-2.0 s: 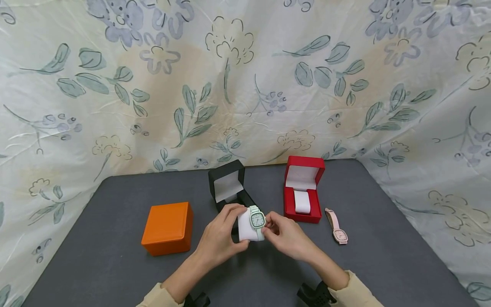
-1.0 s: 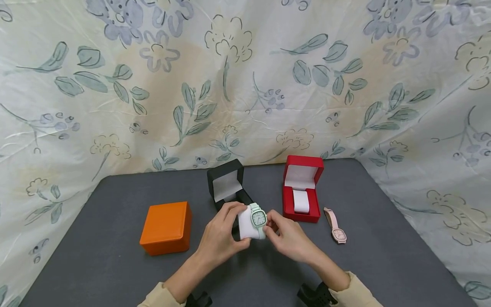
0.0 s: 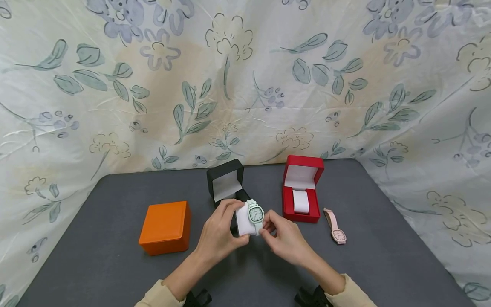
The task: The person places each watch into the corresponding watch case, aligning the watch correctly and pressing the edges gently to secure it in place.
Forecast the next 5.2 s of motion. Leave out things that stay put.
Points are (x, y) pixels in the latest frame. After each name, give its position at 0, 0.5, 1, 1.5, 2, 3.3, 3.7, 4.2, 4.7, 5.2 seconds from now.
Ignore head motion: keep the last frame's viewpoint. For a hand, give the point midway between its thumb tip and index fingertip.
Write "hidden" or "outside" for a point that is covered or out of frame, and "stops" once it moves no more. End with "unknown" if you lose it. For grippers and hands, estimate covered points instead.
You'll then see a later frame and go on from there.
mint green watch: (255, 215) (255, 215) (258, 218) (261, 218) (260, 219) (259, 223) (259, 223) (258, 221) (259, 226) (259, 227)
white watch cushion: (246, 221) (247, 221) (248, 223) (250, 224) (250, 225) (249, 229) (250, 230) (253, 228) stops
left hand: (247, 220) (247, 220) (249, 223) (249, 225) (250, 227) (250, 230) (252, 231) stops

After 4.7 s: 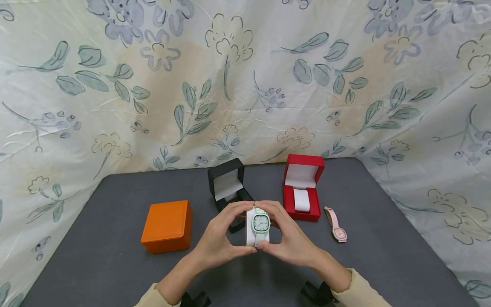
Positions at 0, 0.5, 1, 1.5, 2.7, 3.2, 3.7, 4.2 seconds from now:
mint green watch: (260, 224) (260, 225) (260, 225) (258, 220) (248, 204) (241, 200) stops
white watch cushion: (255, 229) (256, 229) (257, 228) (254, 225) (244, 208) (239, 202) stops
right hand: (258, 226) (258, 229) (260, 225) (262, 223) (251, 207) (245, 200) (242, 201) (242, 203)

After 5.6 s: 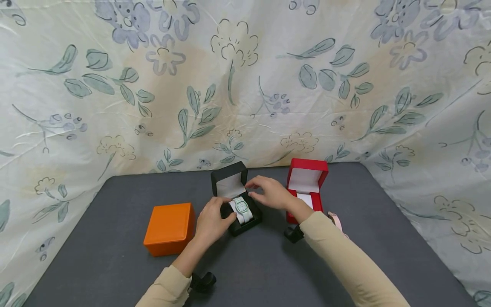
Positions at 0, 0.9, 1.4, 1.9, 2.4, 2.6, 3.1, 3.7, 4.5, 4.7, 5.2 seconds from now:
black watch case: (235, 198) (235, 198) (235, 199) (235, 201) (238, 204) (239, 204) (240, 208) stops
left hand: (234, 207) (215, 174) (216, 176) (222, 183) (227, 192) (229, 196) (233, 208) (236, 218) (236, 220) (239, 217) (269, 215)
right hand: (249, 192) (242, 160) (239, 164) (245, 173) (249, 184) (250, 188) (254, 200) (257, 209) (259, 212) (268, 211) (302, 205)

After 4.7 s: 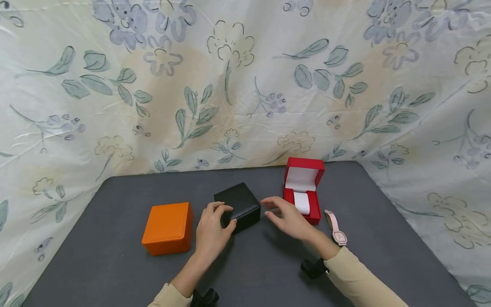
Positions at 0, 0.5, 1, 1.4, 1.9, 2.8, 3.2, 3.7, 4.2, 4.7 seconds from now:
pink watch: (338, 235) (338, 235) (338, 235) (338, 235) (337, 234) (335, 233) (335, 233) (339, 222) (338, 210) (325, 208)
white watch cushion: (302, 203) (302, 203) (302, 203) (302, 203) (303, 203) (304, 202) (304, 201) (305, 196) (304, 200) (304, 213)
left hand: (236, 216) (266, 213) (290, 211) (297, 206) (303, 202) (304, 203) (303, 203) (306, 197) (306, 201) (306, 217)
right hand: (265, 210) (299, 203) (322, 206) (333, 212) (341, 225) (340, 236) (340, 237) (344, 225) (342, 214) (330, 212)

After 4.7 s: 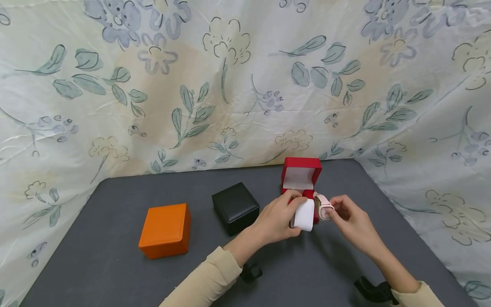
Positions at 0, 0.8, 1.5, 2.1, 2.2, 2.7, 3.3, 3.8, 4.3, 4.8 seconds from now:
pink watch: (325, 207) (308, 215) (303, 217) (300, 219) (300, 220) (301, 224) (300, 224) (301, 223) (306, 214) (307, 199)
white watch cushion: (304, 215) (298, 221) (292, 220) (290, 221) (290, 221) (292, 224) (296, 226) (298, 225) (302, 216) (303, 203)
left hand: (305, 216) (301, 220) (294, 219) (292, 220) (292, 221) (294, 225) (299, 226) (300, 224) (305, 215) (304, 201)
right hand: (329, 211) (313, 217) (307, 223) (302, 220) (302, 222) (301, 226) (300, 226) (301, 225) (306, 217) (309, 203)

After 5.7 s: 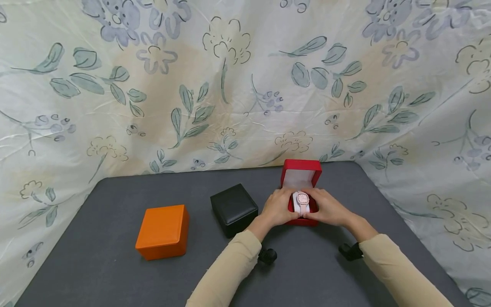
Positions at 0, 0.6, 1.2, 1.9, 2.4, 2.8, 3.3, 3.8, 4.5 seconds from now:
red watch case: (301, 192) (301, 192) (301, 193) (300, 192) (301, 193) (301, 196) (302, 201) (301, 203) (301, 205)
left hand: (300, 203) (299, 203) (298, 198) (285, 164) (290, 163) (292, 174) (294, 185) (295, 197) (293, 211)
right hand: (304, 204) (304, 204) (322, 171) (321, 162) (319, 168) (321, 177) (322, 189) (321, 200) (318, 213)

